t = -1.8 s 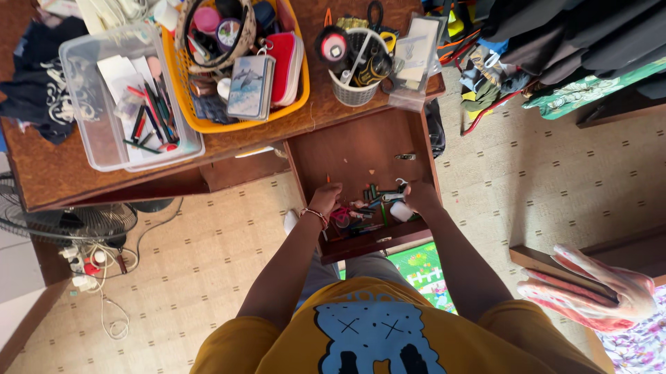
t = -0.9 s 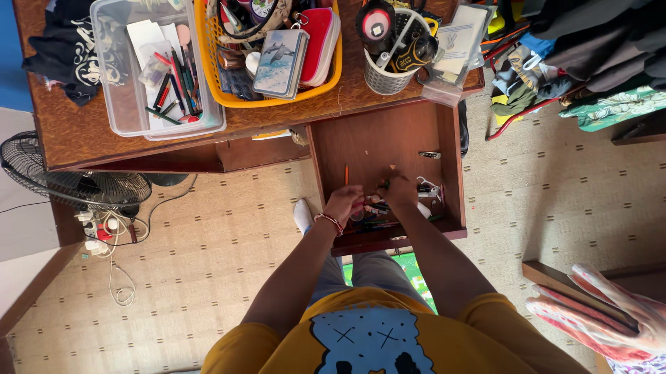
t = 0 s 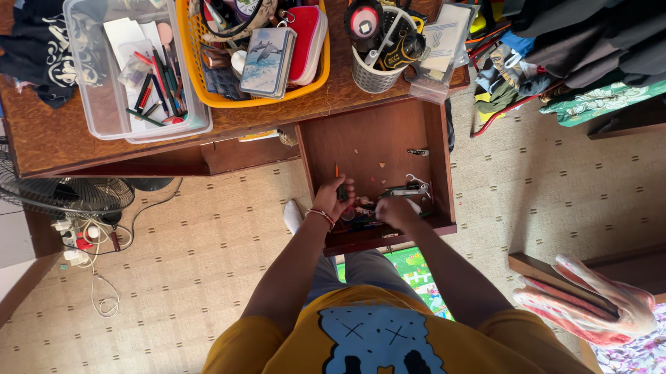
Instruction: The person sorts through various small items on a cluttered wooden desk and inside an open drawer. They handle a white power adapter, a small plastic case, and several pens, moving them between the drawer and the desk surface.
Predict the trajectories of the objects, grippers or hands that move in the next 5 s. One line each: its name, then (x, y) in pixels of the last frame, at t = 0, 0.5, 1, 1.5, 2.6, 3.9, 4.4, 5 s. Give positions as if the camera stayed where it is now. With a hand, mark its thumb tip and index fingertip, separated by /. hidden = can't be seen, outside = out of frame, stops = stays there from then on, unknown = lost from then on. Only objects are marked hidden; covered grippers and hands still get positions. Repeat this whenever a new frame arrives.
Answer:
pink toy bicycle: (353, 212) (353, 212) hidden hidden (336, 204) (351, 164) stops
short orange pencil: (337, 171) (337, 171) (337, 171) (337, 171) (337, 171) (328, 172) (301, 188) (289, 185)
bunch of short dark pens: (342, 193) (341, 194) (351, 191) (342, 197) (303, 186) (273, 189) (293, 190) (285, 184)
left hand: (341, 176)/(349, 183) (339, 180)/(349, 178) (349, 173)/(357, 179) (343, 178)/(345, 188) (296, 168)/(304, 175) (276, 171)/(291, 174) (303, 170)/(309, 170) (295, 167)/(303, 166)
right hand: (376, 217)/(380, 212) (381, 206)/(382, 204) (361, 190)/(359, 192) (381, 219)/(377, 216) (345, 218)/(351, 200) (326, 181)/(339, 181) (312, 183)/(316, 180) (322, 209)/(324, 207)

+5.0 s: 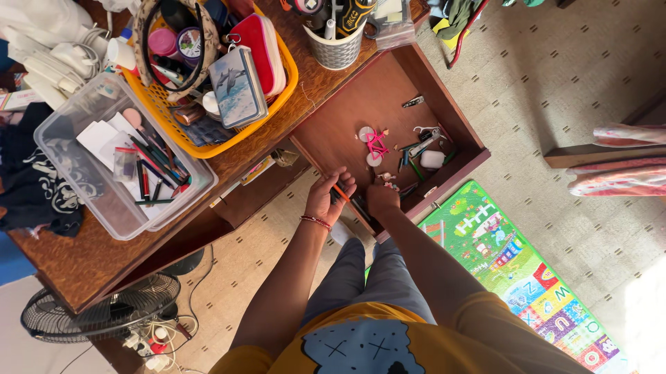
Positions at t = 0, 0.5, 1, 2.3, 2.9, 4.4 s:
short orange pencil: (340, 192) (338, 192) (340, 196) (114, 194) hidden hidden
bunch of short dark pens: (336, 193) (334, 192) (337, 191) (163, 185) hidden (141, 178)
left hand: (336, 174)/(341, 170) (334, 173)/(341, 166) (331, 174)/(344, 169) (125, 166)/(136, 168) (82, 152)/(113, 134) (394, 142)/(397, 143)
right hand: (373, 200)/(373, 197) (365, 204)/(369, 201) (365, 206)/(359, 197) (135, 193)/(151, 184) (161, 178)/(147, 172) (411, 146)/(421, 140)

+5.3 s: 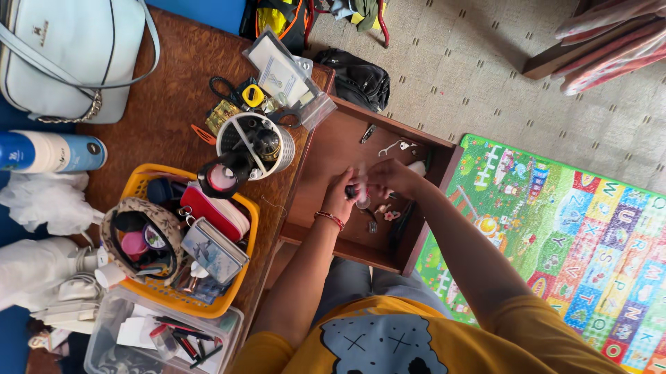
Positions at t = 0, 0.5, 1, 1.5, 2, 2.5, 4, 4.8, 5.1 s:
white power adapter: (417, 168) (417, 168) (417, 168) (417, 168) (417, 168) (417, 168) (417, 168) (400, 179) (393, 182)
slim translucent plastic case: (361, 187) (348, 198) (343, 200) (303, 216) (165, 177) hidden hidden hidden hidden
short teal pen: hidden hidden (389, 193) (361, 170) (298, 118) (211, 137) (345, 200) stops
short green pen: hidden hidden hidden hidden (352, 222) (352, 222) hidden (343, 203) (339, 204)
small black marker: (351, 191) (341, 195) (330, 199) (317, 203) (294, 204) (292, 197) hidden hidden hidden
left hand: (349, 170)/(354, 175) (349, 177)/(354, 180) (340, 181)/(347, 179) (305, 183)/(317, 183) (272, 183)/(296, 176) (275, 178)/(293, 172) (348, 183)/(353, 179) (344, 184)/(349, 184) (339, 183)/(343, 183)
right hand: (374, 177)/(371, 180) (394, 172)/(402, 170) (388, 179)/(396, 183) (354, 196)/(350, 188) (273, 126)/(281, 121) (198, 157)/(213, 140) (374, 183)/(384, 175) (386, 171)/(388, 179) (398, 169)/(395, 168)

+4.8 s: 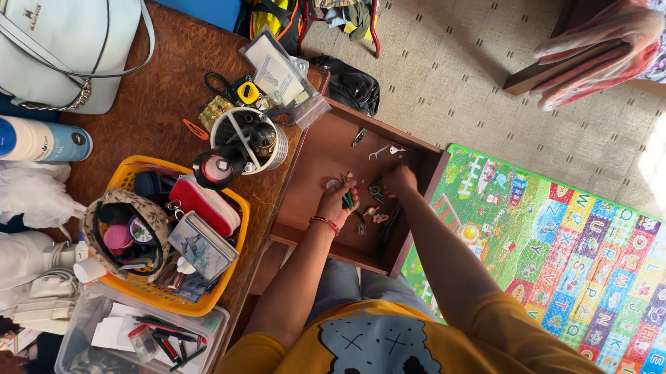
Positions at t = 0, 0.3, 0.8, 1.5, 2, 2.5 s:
white power adapter: (398, 183) (393, 186) (392, 183) (353, 184) (338, 178) (334, 171)
short teal pen: (349, 198) (344, 199) (337, 203) (323, 242) (304, 263) (285, 255)
short green pen: (347, 202) (343, 202) (337, 208) (325, 244) (305, 272) (282, 268)
left hand: (349, 184)/(353, 183) (344, 182)/(348, 183) (341, 187)/(339, 189) (341, 236)/(338, 232) (324, 260)/(320, 239) (302, 252)/(301, 238)
right hand: (387, 175)/(389, 183) (400, 173)/(396, 172) (383, 196)/(384, 182) (349, 229)/(342, 227) (337, 236)/(325, 240) (310, 260)/(315, 243)

